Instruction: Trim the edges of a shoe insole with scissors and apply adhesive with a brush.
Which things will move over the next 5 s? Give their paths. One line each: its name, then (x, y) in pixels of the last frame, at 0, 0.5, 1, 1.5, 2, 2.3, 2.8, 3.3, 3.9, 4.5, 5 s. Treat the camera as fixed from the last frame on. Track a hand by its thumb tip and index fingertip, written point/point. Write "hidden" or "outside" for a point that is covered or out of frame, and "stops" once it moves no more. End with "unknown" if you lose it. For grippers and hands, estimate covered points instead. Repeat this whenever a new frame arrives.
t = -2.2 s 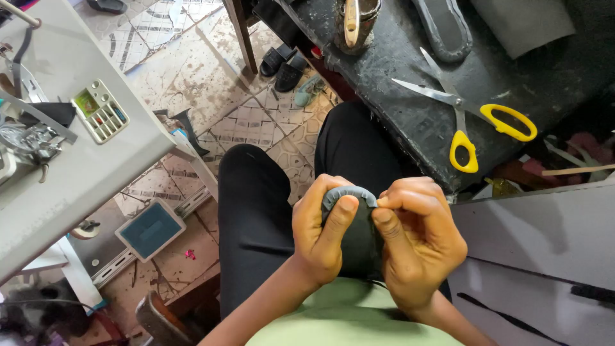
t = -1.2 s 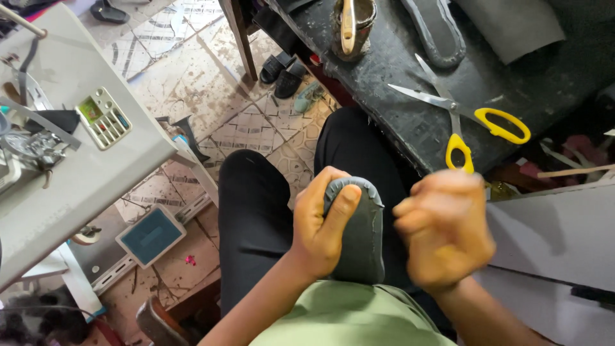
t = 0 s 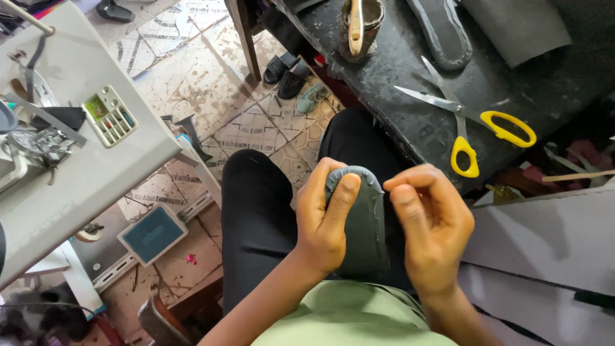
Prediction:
dark gray shoe insole: (361, 225) (367, 230) (349, 211) (356, 209) (358, 188) (353, 151) (349, 151) (351, 152) (342, 152) (345, 149) (350, 155)
yellow-handled scissors: (460, 111) (460, 111) (460, 111) (460, 114) (428, 206) (401, 212) (395, 211) (391, 206) (395, 209) (385, 201) (387, 202)
left hand: (351, 177)/(352, 189) (351, 192)/(354, 194) (329, 162)/(332, 177) (346, 158)/(345, 167) (317, 145)/(322, 159) (313, 143)/(327, 148) (319, 152)/(322, 148) (325, 153)/(326, 152) (309, 146)/(313, 148) (322, 152)/(322, 148) (327, 155)/(327, 153)
right hand: (400, 188)/(394, 188) (386, 200)/(390, 197) (463, 140)/(462, 142) (436, 109)/(458, 107) (423, 220)/(427, 172) (395, 218)/(408, 168) (388, 215)/(406, 164) (380, 214)/(401, 166) (404, 212)/(413, 173) (380, 207)/(390, 167) (385, 202)/(404, 165)

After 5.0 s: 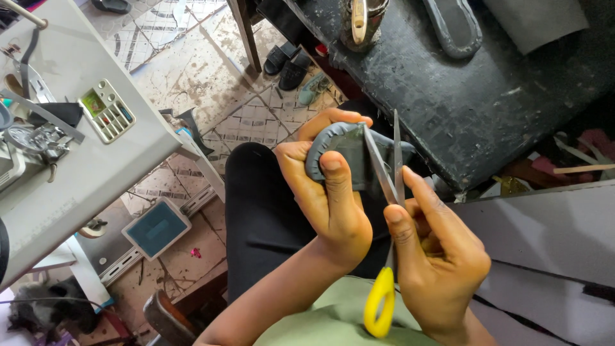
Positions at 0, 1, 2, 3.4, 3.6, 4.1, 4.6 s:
dark gray shoe insole: (357, 159) (361, 160) (362, 164) (367, 198) (368, 202) (374, 209) (376, 211)
yellow-handled scissors: (398, 211) (407, 211) (414, 212) (480, 180) (484, 180) (479, 181) (498, 154)
left hand: (333, 159)/(332, 156) (342, 162)/(337, 156) (333, 156)/(336, 155) (317, 155)/(349, 164) (315, 147)/(355, 160) (323, 144)/(371, 162) (322, 135)/(376, 148)
right hand: (392, 206)/(413, 168) (401, 213)/(414, 174) (405, 214)/(418, 172) (486, 157)/(488, 132) (491, 157)/(493, 131) (481, 160)/(490, 132) (498, 139)/(519, 108)

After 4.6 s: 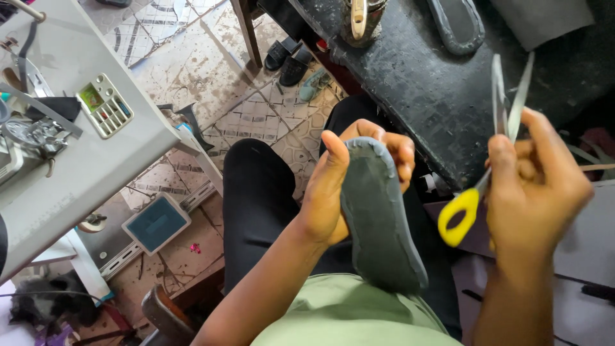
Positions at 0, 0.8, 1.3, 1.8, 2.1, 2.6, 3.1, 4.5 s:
dark gray shoe insole: (377, 211) (373, 210) (366, 211) (365, 218) (362, 218) (361, 216) (361, 204) (365, 152)
yellow-handled scissors: (502, 154) (469, 116) stops
left hand: (323, 134)/(378, 147) (362, 128)/(387, 158) (372, 137)/(384, 161) (384, 151)/(383, 173) (374, 151)/(375, 172) (379, 147)/(374, 162) (328, 143)/(372, 158) (338, 144)/(366, 151)
right hand: (502, 138)/(524, 107) (415, 178)/(410, 195) (403, 190)/(405, 201) (400, 186)/(408, 206) (392, 180)/(392, 197) (390, 167)/(388, 181) (399, 172)/(380, 189) (405, 167)/(374, 165)

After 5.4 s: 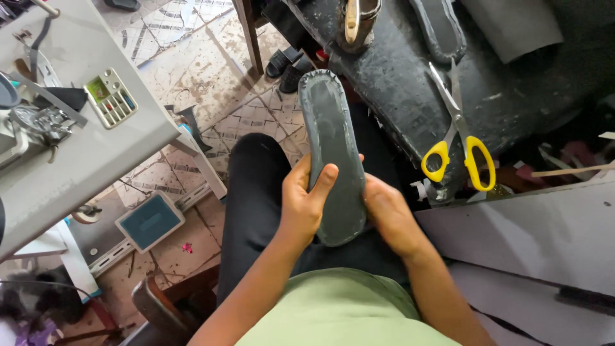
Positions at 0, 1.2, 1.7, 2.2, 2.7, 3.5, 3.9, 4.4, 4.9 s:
dark gray shoe insole: (334, 156) (332, 182) (332, 207) (337, 220) (339, 200) (325, 187) (352, 171) (345, 190) (377, 219)
yellow-handled scissors: (457, 117) (457, 117) (457, 117) (457, 117) (457, 117) (449, 116) (448, 118) (450, 130) (449, 155)
left hand: (334, 165)/(346, 153) (324, 172)/(344, 167) (331, 184)/(347, 194) (346, 200)/(357, 201) (352, 199)/(342, 189) (320, 176)/(323, 153) (334, 173)/(328, 156) (311, 193)/(311, 169) (337, 223)/(335, 212)
right hand: (369, 185)/(345, 174) (342, 164)/(348, 169) (414, 157)/(387, 168) (385, 174)/(375, 202) (367, 177)/(367, 184) (449, 137)/(480, 131) (441, 145)/(472, 141) (446, 178)/(486, 168) (455, 209)/(463, 194)

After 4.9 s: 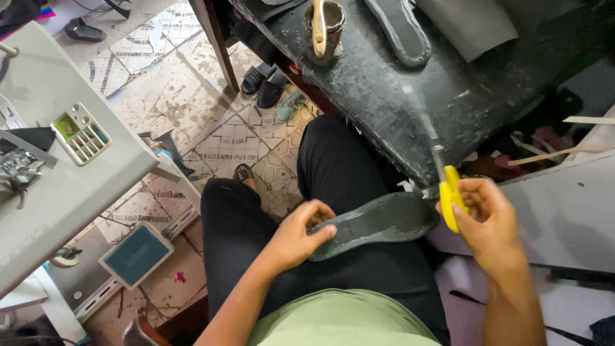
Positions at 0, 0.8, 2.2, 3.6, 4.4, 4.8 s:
dark gray shoe insole: (373, 223) (367, 220) (367, 220) (361, 142) (368, 136) (362, 134)
yellow-handled scissors: (437, 152) (367, 204) (436, 170) (379, 191) (379, 204) (375, 203)
left hand: (334, 230)/(330, 219) (342, 163)/(352, 159) (297, 209)/(291, 198) (327, 188)/(346, 142) (337, 192)/(351, 135) (335, 194)/(344, 140)
right hand: (448, 205)/(454, 189) (416, 251)/(373, 242) (401, 217)/(404, 203) (379, 244)/(395, 228) (368, 252)/(392, 237) (367, 254)/(394, 246)

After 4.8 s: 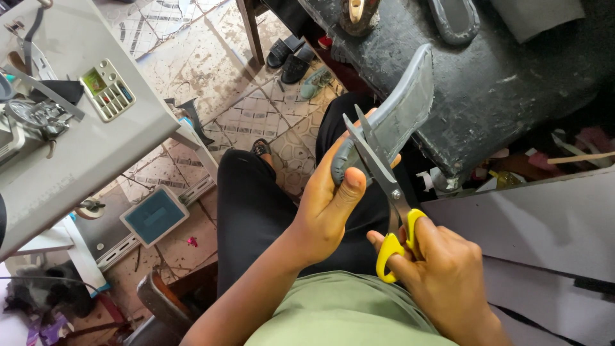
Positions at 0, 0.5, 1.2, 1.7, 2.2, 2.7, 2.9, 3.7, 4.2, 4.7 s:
dark gray shoe insole: (389, 120) (376, 114) (372, 116) (367, 120) (373, 122) (370, 121) stops
yellow-handled scissors: (395, 194) (400, 202) (394, 208) (397, 207) (395, 199) (397, 204) (396, 208) (404, 208) stops
left hand: (358, 177)/(369, 125) (330, 168)/(354, 110) (331, 175)/(353, 113) (348, 174)/(352, 112) (330, 167)/(351, 115) (334, 175)/(352, 116) (331, 175)/(350, 119) (336, 177)/(353, 120) (340, 178)/(355, 120) (346, 176)/(353, 121)
right hand: (381, 245)/(410, 240) (389, 248)/(414, 247) (383, 257)/(415, 257) (398, 261)/(423, 259) (391, 250)/(404, 241) (388, 259)/(411, 251) (381, 256)/(415, 252) (388, 254)/(428, 253) (390, 256)/(426, 252) (409, 253)/(423, 247)

